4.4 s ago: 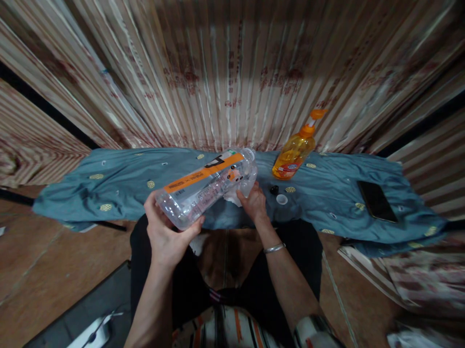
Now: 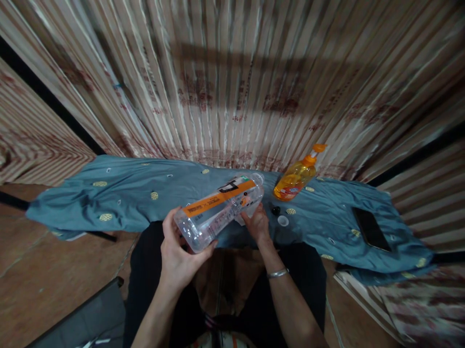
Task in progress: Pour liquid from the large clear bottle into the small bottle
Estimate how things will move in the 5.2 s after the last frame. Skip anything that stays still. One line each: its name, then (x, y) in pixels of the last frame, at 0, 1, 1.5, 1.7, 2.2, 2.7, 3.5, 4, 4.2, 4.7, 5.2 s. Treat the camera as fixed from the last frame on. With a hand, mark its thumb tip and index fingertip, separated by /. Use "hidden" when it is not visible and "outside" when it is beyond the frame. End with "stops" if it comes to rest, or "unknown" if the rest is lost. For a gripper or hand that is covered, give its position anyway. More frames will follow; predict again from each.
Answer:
left hand: (213, 237)/(181, 209) (215, 238)/(181, 210) (215, 238)/(181, 209) (214, 237)/(180, 209) (215, 237)/(180, 209) (215, 239)/(180, 209) (215, 237)/(178, 208) (219, 239)/(174, 205) stops

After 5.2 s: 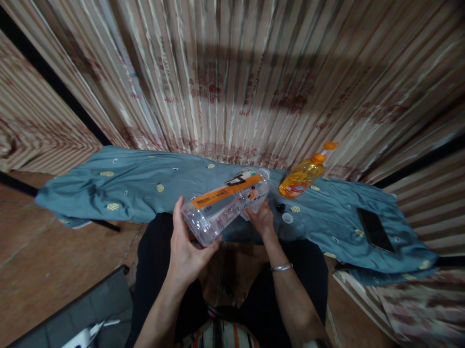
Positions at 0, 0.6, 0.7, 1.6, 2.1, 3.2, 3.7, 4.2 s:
left hand: (223, 232)/(181, 196) (227, 235)/(181, 196) (227, 235)/(180, 196) (226, 236)/(187, 203) stops

